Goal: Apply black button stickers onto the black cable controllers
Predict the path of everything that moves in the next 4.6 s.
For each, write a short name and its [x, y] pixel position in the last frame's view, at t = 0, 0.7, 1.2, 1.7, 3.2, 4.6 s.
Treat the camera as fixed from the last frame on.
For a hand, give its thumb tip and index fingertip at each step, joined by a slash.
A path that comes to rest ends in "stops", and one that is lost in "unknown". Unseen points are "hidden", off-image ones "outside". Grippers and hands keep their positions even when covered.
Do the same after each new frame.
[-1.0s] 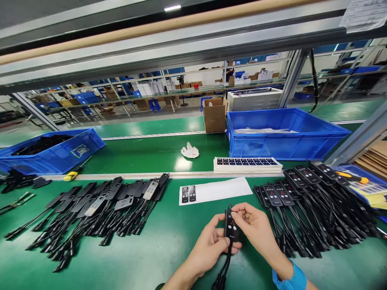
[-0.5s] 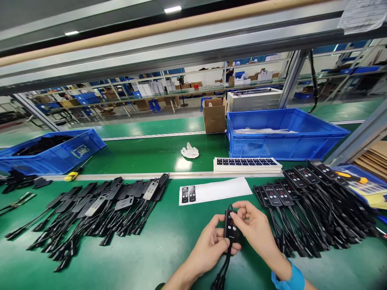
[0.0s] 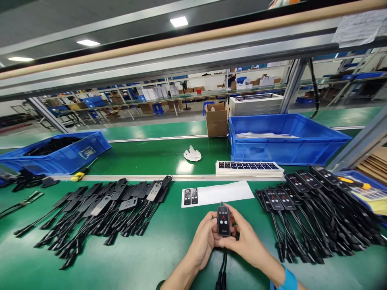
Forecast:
black cable controller: [224, 222] [231, 209] hidden hidden hidden hidden
black cable controller: [165, 184] [165, 184] [165, 184] [165, 184] [232, 228] [229, 226]
black button sticker: [224, 222] [231, 209] hidden hidden hidden hidden
black button sticker: [195, 196] [195, 196] [195, 196] [198, 193] [233, 227] [229, 225]
left hand: [219, 218]/[223, 219] [217, 216]/[224, 208] [224, 231]/[219, 202] [211, 209]/[208, 193] [239, 243]/[232, 225] [227, 228]/[228, 225]
right hand: [223, 238]/[222, 206] [236, 218]/[229, 197] [212, 191]/[206, 190] [203, 190]/[202, 192] [233, 215]/[235, 218] [228, 224]/[228, 212]

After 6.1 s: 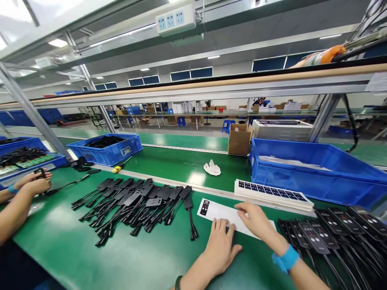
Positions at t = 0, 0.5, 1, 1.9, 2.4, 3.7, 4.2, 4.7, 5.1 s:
black cable controller: [187, 202] [187, 202] [202, 212] [245, 239] [252, 248] [251, 249] [245, 242] [249, 233] hidden
black button sticker: [205, 207] [205, 207] [237, 232] [260, 240] [254, 248] [251, 250] [245, 241] [249, 233] hidden
left hand: [243, 249]/[239, 225] [247, 254]/[241, 222] [192, 207]/[189, 200] [256, 253]/[248, 243] [259, 268]/[252, 243] [258, 261]/[250, 247] [246, 238]/[245, 237] [237, 230]/[239, 223] [252, 253]/[248, 235]
right hand: [240, 211]/[234, 208] [209, 200]/[206, 205] [249, 226]/[247, 233] [267, 230]/[269, 238] [255, 234]/[258, 240] [253, 239]/[254, 232] [248, 244]/[243, 222] [251, 244]/[250, 218] [328, 228]/[324, 217]

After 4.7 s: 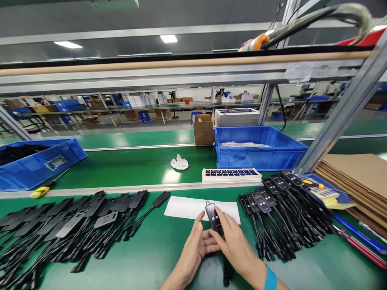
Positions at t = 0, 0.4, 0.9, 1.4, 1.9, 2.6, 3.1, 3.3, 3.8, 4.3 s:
white sticker backing sheet: [202, 210] [202, 210] [205, 216] [229, 148] [241, 153] stops
white sheet of black stickers: [231, 172] [231, 172] [231, 172] [231, 172] [233, 174] [206, 223] [205, 269] [206, 270] [206, 274] [211, 269]
left hand: [201, 221]/[206, 212] [216, 237]/[215, 220] [222, 260]/[225, 247] [221, 259]/[226, 247] [222, 249]/[227, 248] [174, 230]/[174, 221] outside outside outside outside
right hand: [216, 228]/[213, 205] [271, 193]/[268, 186] [228, 224]/[226, 216] [237, 156]/[239, 164] [215, 176]/[216, 174] [192, 232]/[186, 217] outside outside outside outside

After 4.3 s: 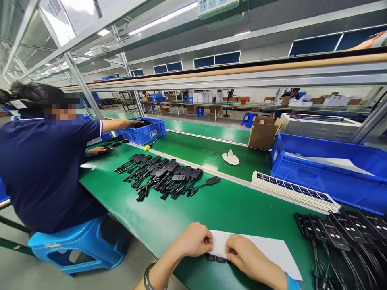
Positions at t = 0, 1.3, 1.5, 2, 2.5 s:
white sheet of black stickers: [251, 252] [241, 242] [240, 243] [226, 237] [227, 238]
left hand: [208, 247]/[210, 251] [230, 246]/[225, 246] [231, 246]/[225, 246] [240, 262]/[234, 249] [244, 249]/[237, 246]
right hand: [230, 253]/[227, 258] [249, 248]/[249, 256] [254, 246]/[254, 254] [248, 254]/[249, 264] [262, 248]/[263, 259]

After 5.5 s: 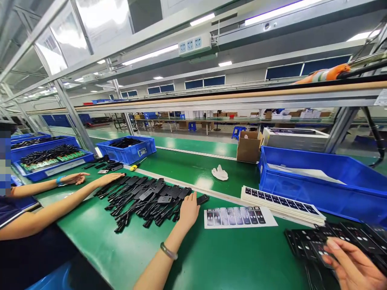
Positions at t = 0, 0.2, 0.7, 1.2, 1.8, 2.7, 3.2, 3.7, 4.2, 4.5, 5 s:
black cable controller: [202, 200] [201, 197] [239, 239] [254, 258] [255, 259] [252, 257] [248, 252] [269, 236] hidden hidden hidden
black button sticker: hidden hidden [262, 245] [256, 259] [257, 261] [252, 260] [248, 254] [269, 236] hidden hidden hidden
black button sticker: [259, 215] [259, 215] [259, 215] [259, 215] [259, 215] [259, 215] [259, 215] [259, 215] [259, 215] [259, 215] [277, 203]
white sheet of black stickers: [239, 217] [239, 217] [239, 217] [239, 217] [239, 217] [239, 217] [239, 217] [239, 217] [245, 216] stops
left hand: [199, 207]/[198, 195] [201, 203]/[199, 191] [246, 250]/[241, 241] [260, 285]/[258, 256] [262, 278]/[260, 258] [253, 268]/[255, 255] [250, 250]/[250, 248] [243, 248]/[244, 235] [237, 244]/[239, 226] [236, 244]/[238, 226] [219, 221]/[221, 210]

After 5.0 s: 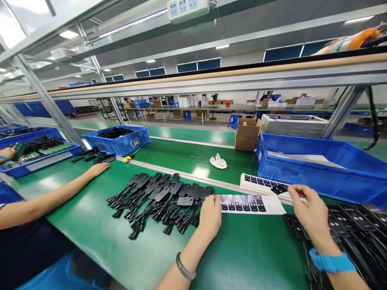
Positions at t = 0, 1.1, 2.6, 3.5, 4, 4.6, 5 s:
black cable controller: [208, 194] [253, 239] [254, 240] [259, 218] hidden hidden hidden
black button sticker: [279, 189] [259, 239] [255, 239] [260, 217] hidden hidden hidden
left hand: [219, 209]/[221, 197] [261, 252]/[254, 234] [255, 245]/[253, 237] [245, 227]/[246, 219] [236, 229]/[235, 216] [237, 232]/[235, 216] [212, 204]/[211, 194]
right hand: [290, 190]/[288, 191] [263, 228]/[262, 231] [255, 235]/[256, 223] [265, 232]/[262, 214] [333, 214]/[329, 206] [264, 193]/[262, 195] [273, 205]/[273, 205]

